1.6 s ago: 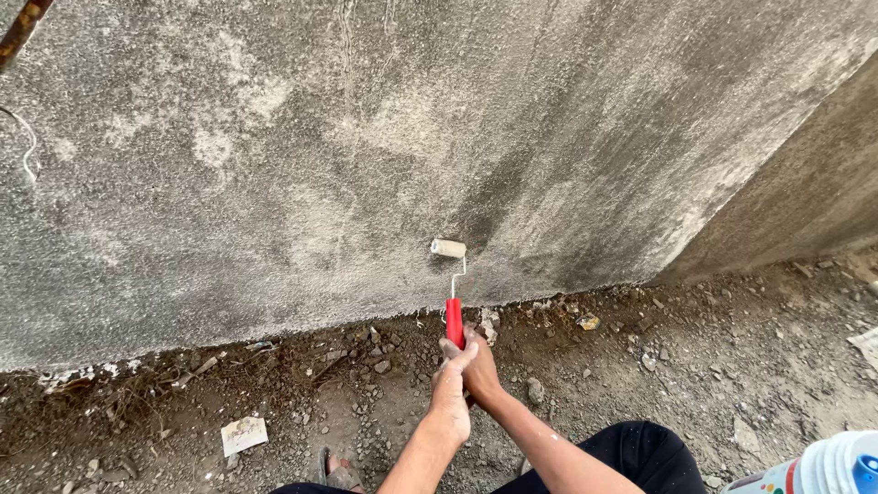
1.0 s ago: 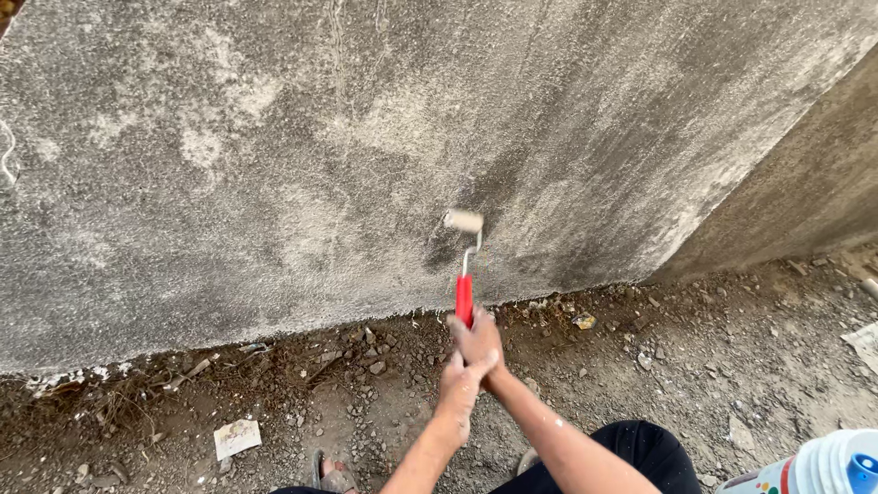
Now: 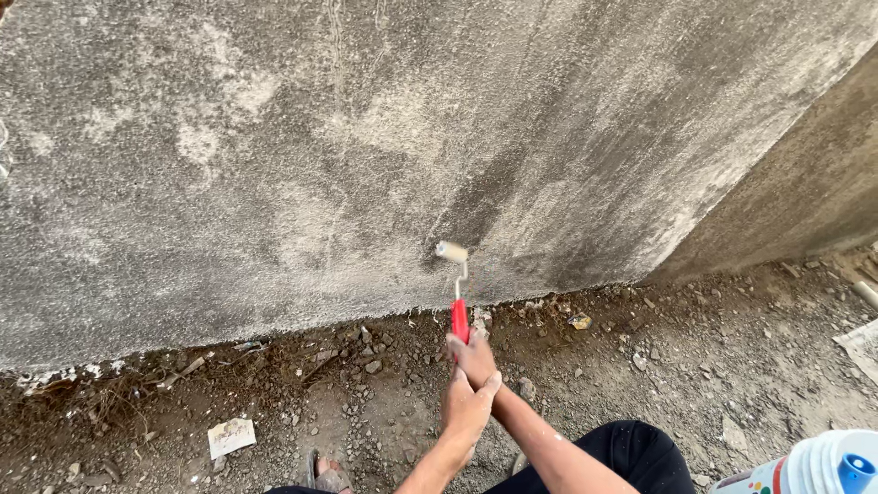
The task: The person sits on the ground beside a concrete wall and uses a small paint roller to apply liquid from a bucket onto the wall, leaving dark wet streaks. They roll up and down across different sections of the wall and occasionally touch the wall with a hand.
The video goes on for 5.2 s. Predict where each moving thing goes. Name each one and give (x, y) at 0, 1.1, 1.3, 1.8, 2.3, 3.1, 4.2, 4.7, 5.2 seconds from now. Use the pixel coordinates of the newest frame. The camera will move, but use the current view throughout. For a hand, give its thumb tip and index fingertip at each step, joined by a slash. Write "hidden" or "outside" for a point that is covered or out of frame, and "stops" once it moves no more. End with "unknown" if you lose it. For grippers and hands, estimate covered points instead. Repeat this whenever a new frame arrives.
small paint roller with red handle: (458, 301) (449, 295) (450, 299) (464, 275) (493, 245) (502, 230) (463, 299) (459, 282) (495, 248)
left hand: (495, 375)/(472, 356) (489, 370)/(471, 359) (493, 377)/(471, 362) (500, 362)/(469, 338) (518, 365)/(479, 320) (518, 368)/(491, 336) (505, 370)/(496, 381) (499, 366)/(495, 368) (519, 371)/(498, 343)
right hand: (448, 334)/(454, 337) (434, 330)/(442, 332) (440, 334)/(449, 339) (443, 310)/(454, 312) (474, 280)/(479, 286) (485, 267)/(489, 260) (457, 331)/(461, 325) (448, 315)/(453, 317) (486, 280)/(488, 283)

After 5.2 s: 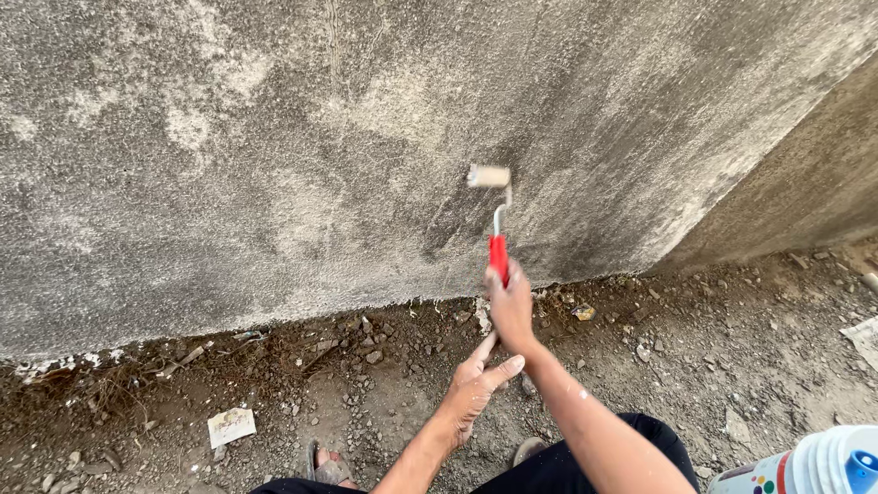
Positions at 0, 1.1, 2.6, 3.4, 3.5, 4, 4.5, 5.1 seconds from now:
small paint roller with red handle: (498, 237) (465, 287) (468, 286) (488, 256) (495, 241) (471, 277) (470, 284) (465, 291)
left hand: (521, 362)/(500, 333) (507, 366)/(499, 380) (506, 369)/(499, 373) (514, 360)/(498, 341) (513, 357)/(491, 335) (507, 364)/(498, 362) (506, 368)/(500, 374) (508, 369)/(499, 375)
right hand: (489, 269)/(490, 272) (460, 315)/(460, 319) (461, 316)/(461, 318) (479, 285)/(477, 288) (482, 274)/(481, 278) (463, 307)/(464, 308) (464, 316)/(467, 313) (458, 320)/(460, 320)

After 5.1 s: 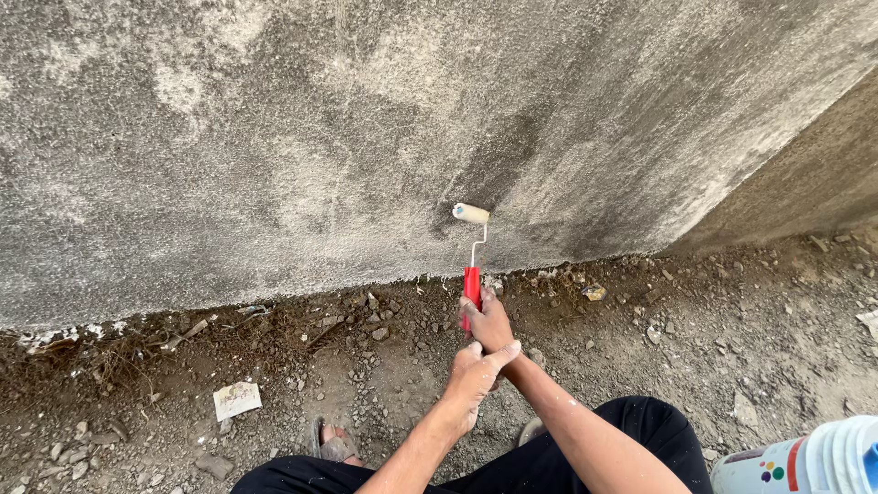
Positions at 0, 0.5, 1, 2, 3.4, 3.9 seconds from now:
small paint roller with red handle: (472, 268) (494, 232) (500, 227) (487, 229) (469, 256) (491, 232)
left hand: (515, 348)/(504, 353) (524, 344)/(498, 328) (525, 348)/(502, 326) (515, 335)/(501, 315) (501, 332)/(467, 310) (516, 334)/(489, 297)
right hand: (464, 296)/(466, 296) (479, 266)/(480, 273) (487, 263)/(489, 261) (469, 270)/(472, 266) (454, 296)/(457, 291) (477, 269)/(477, 263)

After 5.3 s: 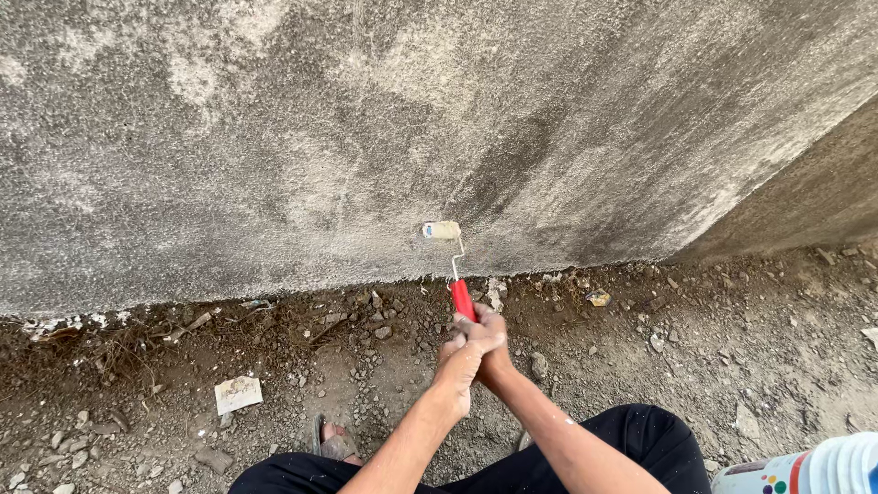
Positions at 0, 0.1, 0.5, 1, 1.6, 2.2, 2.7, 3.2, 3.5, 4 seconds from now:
small paint roller with red handle: (458, 281) (463, 279) (476, 260) (471, 261) (457, 276) (448, 298) (469, 278) (526, 219) (487, 258) (441, 310)
left hand: (498, 341)/(484, 328) (504, 343)/(490, 324) (501, 332)/(488, 311) (479, 315)/(460, 308) (451, 321)/(456, 313) (463, 328)/(472, 341) (467, 315)/(475, 307) (514, 297)/(504, 268) (490, 324)/(481, 291) (463, 347)/(459, 346)
right hand: (456, 317)/(457, 308) (464, 314)/(464, 304) (470, 299)/(471, 289) (459, 299)/(459, 297) (455, 308)/(446, 306) (450, 331)/(446, 336) (466, 312)/(460, 309) (515, 252)/(505, 251) (476, 289)/(474, 289) (472, 339)/(464, 331)

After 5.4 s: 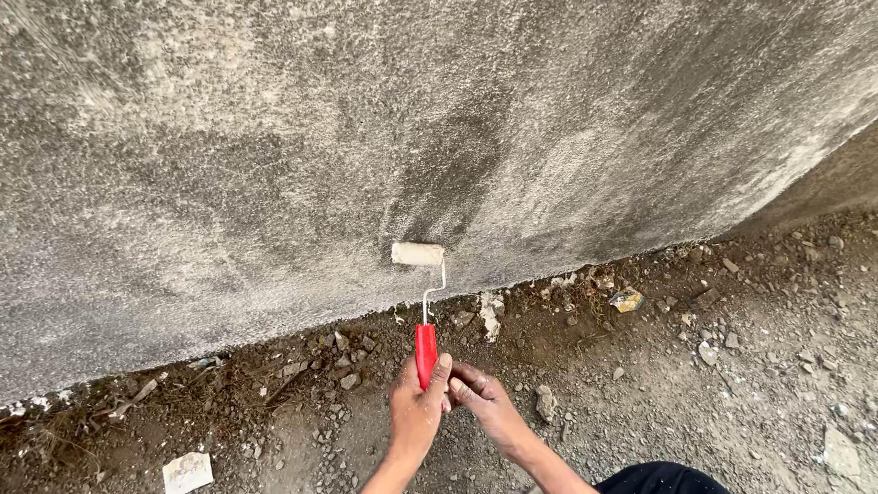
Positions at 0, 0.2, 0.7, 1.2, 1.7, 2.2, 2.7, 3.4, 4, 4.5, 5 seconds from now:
small paint roller with red handle: (425, 325) (425, 333) (424, 348) (421, 353) (420, 354) (420, 352) (421, 351) (423, 354) (422, 351) (427, 343) (435, 334)
left hand: (445, 364)/(445, 369) (448, 365)/(445, 370) (444, 378)/(438, 369) (439, 377)/(446, 383) (435, 375)/(446, 383) (431, 368)/(442, 386) (432, 372)/(445, 384) (437, 375)/(448, 385) (435, 374)/(446, 384) (447, 370)/(456, 372) (455, 370)/(458, 358)
right hand: (452, 382)/(439, 367) (451, 383)/(435, 375) (437, 417)/(427, 387) (435, 414)/(426, 397) (432, 425)/(427, 392) (431, 414)/(431, 379) (431, 417)/(435, 375) (435, 421)/(430, 383) (434, 419)/(432, 376) (443, 421)/(437, 369) (446, 417)/(450, 358)

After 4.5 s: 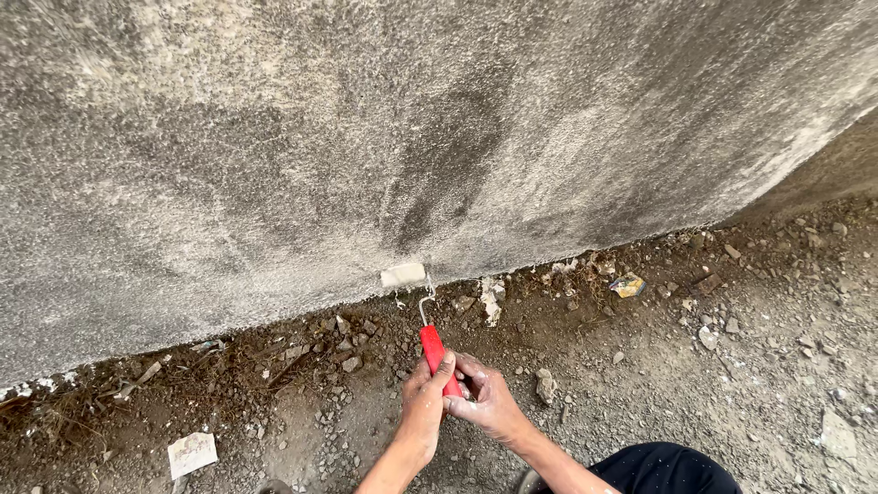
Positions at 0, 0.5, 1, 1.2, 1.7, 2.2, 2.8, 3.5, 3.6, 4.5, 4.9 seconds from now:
small paint roller with red handle: (428, 328) (436, 319) (437, 308) (440, 293) (439, 313) (444, 302) (451, 281) (442, 308) (445, 298) (440, 313) (443, 313)
left hand: (448, 355)/(456, 357) (456, 355)/(459, 343) (456, 344)/(467, 340) (459, 334)/(471, 326) (454, 348)/(456, 331) (458, 337)/(466, 326) (466, 332)/(456, 301) (458, 352)/(445, 325) (459, 346)/(444, 315) (453, 356)/(444, 332) (457, 354)/(444, 328)
right hand: (444, 404)/(438, 354) (447, 400)/(451, 344) (450, 390)/(452, 332) (449, 380)/(457, 319) (444, 390)/(451, 338) (447, 384)/(463, 326) (458, 369)/(473, 308) (454, 382)/(462, 328) (455, 374)/(466, 322) (449, 383)/(457, 334) (451, 380)/(458, 335)

